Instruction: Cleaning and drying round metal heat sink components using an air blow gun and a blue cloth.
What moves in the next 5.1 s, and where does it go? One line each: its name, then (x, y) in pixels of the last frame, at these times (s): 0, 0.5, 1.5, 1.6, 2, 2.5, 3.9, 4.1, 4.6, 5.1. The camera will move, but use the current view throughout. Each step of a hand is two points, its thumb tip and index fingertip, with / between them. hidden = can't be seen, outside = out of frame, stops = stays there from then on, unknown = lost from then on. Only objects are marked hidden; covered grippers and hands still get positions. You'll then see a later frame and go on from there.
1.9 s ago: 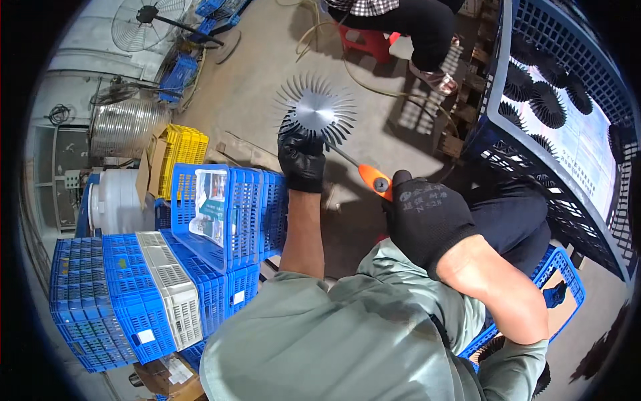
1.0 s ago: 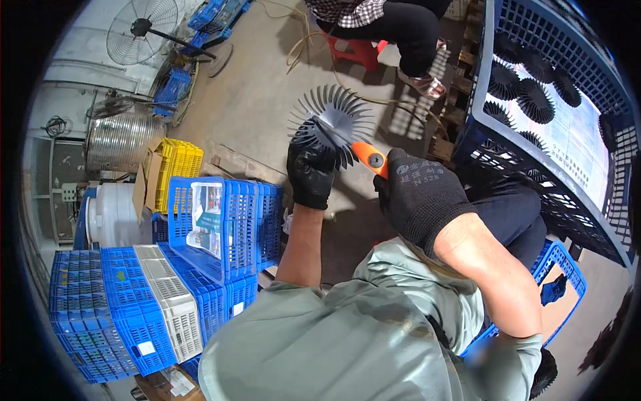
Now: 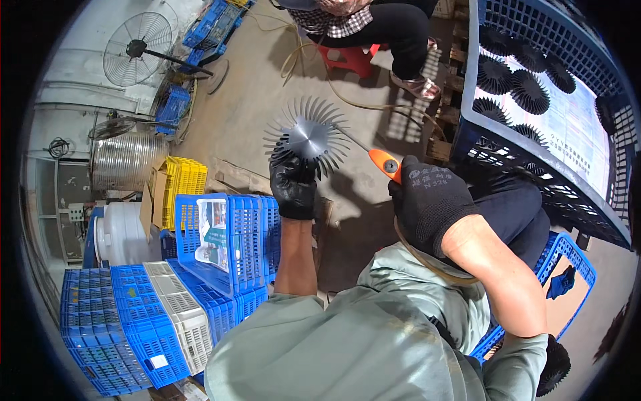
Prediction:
round black finned heat sink: (307, 138) (350, 125) (539, 169) (532, 168) (522, 165) (526, 168) (552, 237) (548, 240) (550, 252) (559, 265)
orange air blow gun with hose: (388, 165) (584, 251) (526, 293) (528, 295) (534, 299) stops
left hand: (287, 162)/(289, 142) (317, 156)/(320, 124) (506, 161)/(516, 152) (501, 160)/(511, 151) (496, 161)/(507, 152) (495, 164)/(503, 145) (511, 208)/(526, 212) (520, 232)/(530, 230) (511, 247)/(528, 237) (532, 256)/(551, 260)
right hand: (400, 190)/(412, 182) (567, 258)/(559, 244) (535, 277)/(535, 279) (538, 268)/(543, 264) (537, 234)/(563, 214) (522, 203)/(553, 178) (548, 276)/(552, 264) (538, 281)/(542, 267) (540, 291)/(552, 277) (563, 308)/(565, 285)

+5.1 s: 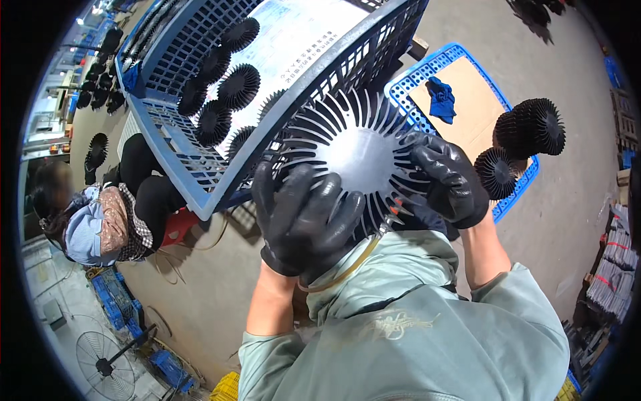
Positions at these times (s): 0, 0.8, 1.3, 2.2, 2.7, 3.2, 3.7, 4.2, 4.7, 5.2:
round black finned heat sink: (360, 160) (354, 152) (349, 154) (340, 165) (333, 167) (329, 166) (215, 158) (173, 193) (171, 184) (170, 167)
left hand: (328, 206)/(336, 186) (319, 202)/(301, 181) (316, 207)/(301, 186) (324, 209)/(314, 183) (314, 210)/(306, 188) (310, 210)/(299, 189) (198, 198)/(196, 186) (173, 224)/(170, 212) (172, 211)/(170, 200) (169, 196)/(170, 178)
right hand: (429, 153)/(403, 139) (405, 154)/(391, 148) (400, 155)/(381, 143) (368, 172)/(367, 137) (373, 174)/(367, 145) (379, 176)/(366, 150) (365, 116)/(344, 113) (229, 225)/(223, 203) (210, 218)/(206, 198) (191, 197)/(193, 176)

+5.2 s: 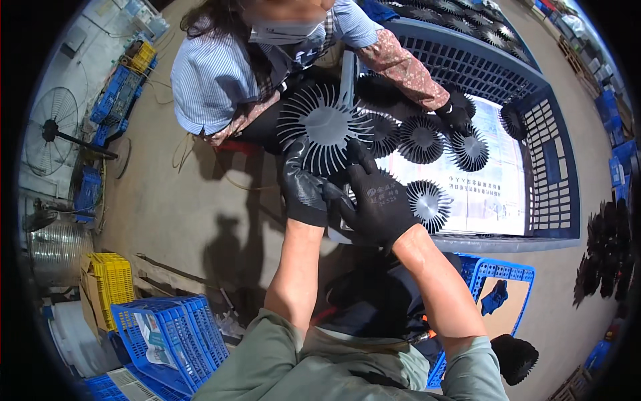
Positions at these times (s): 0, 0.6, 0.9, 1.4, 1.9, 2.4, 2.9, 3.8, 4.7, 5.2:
round black finned heat sink: (327, 127) (325, 119) (327, 119) (326, 120) (338, 126) (351, 138) (339, 144) (338, 111) (456, 189) (466, 200)
blue cloth: (494, 299) (494, 299) (494, 299) (494, 299) (494, 299) (494, 299) (494, 299) hidden (492, 295) (501, 270)
left hand: (295, 145)/(313, 132) (302, 134)/(319, 123) (304, 133)/(317, 123) (301, 138)/(316, 125) (312, 148)/(309, 131) (314, 163)/(316, 145) (316, 165)/(309, 147) (301, 138)/(299, 122) (427, 187)/(435, 181) (439, 200)/(450, 194)
right hand: (333, 193)/(350, 177) (333, 174)/(347, 166) (334, 175)/(347, 167) (336, 173)/(347, 166) (392, 132)/(392, 127) (375, 146)/(381, 133) (368, 149)/(379, 134) (498, 267)/(502, 251) (507, 282)/(503, 279) (500, 256)/(504, 242)

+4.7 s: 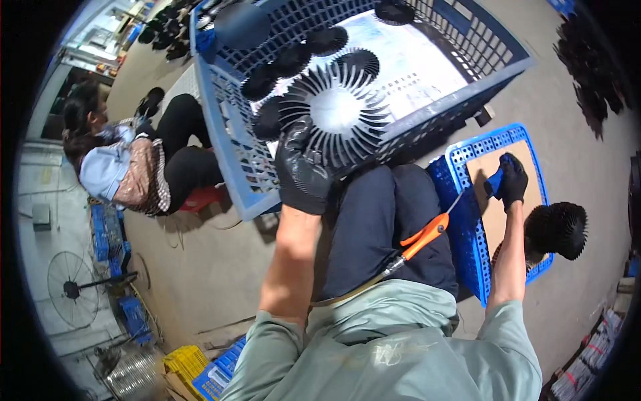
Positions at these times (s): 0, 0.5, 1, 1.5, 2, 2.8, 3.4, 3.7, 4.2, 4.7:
round black finned heat sink: (335, 110) (355, 111) (362, 115) (365, 109) (364, 110) (364, 110) (356, 111) (353, 108) (344, 108) (342, 108)
orange air blow gun with hose: (430, 232) (430, 232) (430, 232) (430, 232) (430, 232) (430, 232) (430, 232) (436, 236) (416, 222) (430, 249)
blue cloth: (497, 180) (423, 148) (403, 132) hidden hidden hidden (500, 182) stops
left hand: (303, 129)/(308, 119) (329, 130)/(335, 118) (336, 126)/(338, 117) (341, 126)/(345, 117) (331, 119)/(343, 113) (335, 122)/(340, 110) (334, 137)/(331, 120) (320, 123)/(324, 111) (316, 121)/(318, 107) (317, 127)/(321, 112)
right hand: (505, 159)/(502, 158) (422, 136)/(419, 118) (401, 147)/(403, 136) (390, 141)/(381, 125) (397, 133)/(390, 121) (403, 148)/(396, 135) (499, 195)/(503, 188) (440, 232)/(446, 235) (406, 216)/(414, 211) (408, 255)/(398, 245)

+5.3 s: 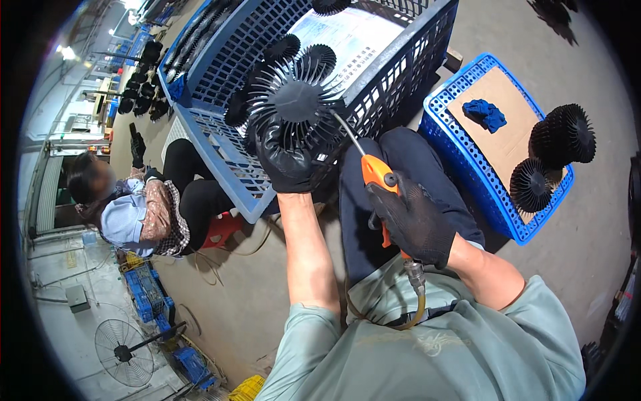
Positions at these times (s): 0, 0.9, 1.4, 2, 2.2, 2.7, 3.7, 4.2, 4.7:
round black finned heat sink: (296, 101) (297, 101) (298, 101) (300, 110) (305, 112) (306, 115) (312, 118) stops
orange air blow gun with hose: (380, 177) (376, 173) (369, 185) (435, 198) (432, 194) (382, 183) stops
left hand: (280, 122)/(280, 110) (287, 125)/(285, 109) (277, 126)/(281, 109) (277, 132)/(279, 122) (283, 137)/(284, 127) (282, 138)/(281, 127) (292, 147)/(291, 132) (304, 148)/(292, 136) (280, 142)/(288, 127)
right hand: (367, 204)/(369, 194) (369, 193)/(372, 193) (366, 214)/(362, 210) (431, 204)/(442, 206) (427, 209)/(452, 211) (392, 169)/(401, 154) (351, 157)/(345, 140) (353, 151)/(345, 136) (354, 149)/(344, 136)

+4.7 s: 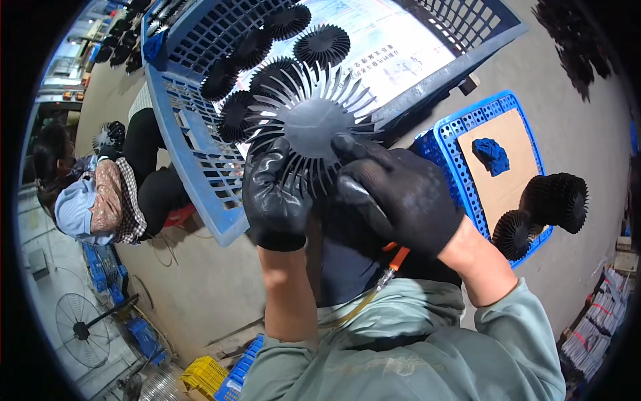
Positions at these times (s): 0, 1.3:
round black finned heat sink: (317, 128) (390, 47)
left hand: (270, 152)/(284, 132) (287, 98)/(269, 58)
right hand: (370, 194)/(362, 175) (421, 71)/(413, 26)

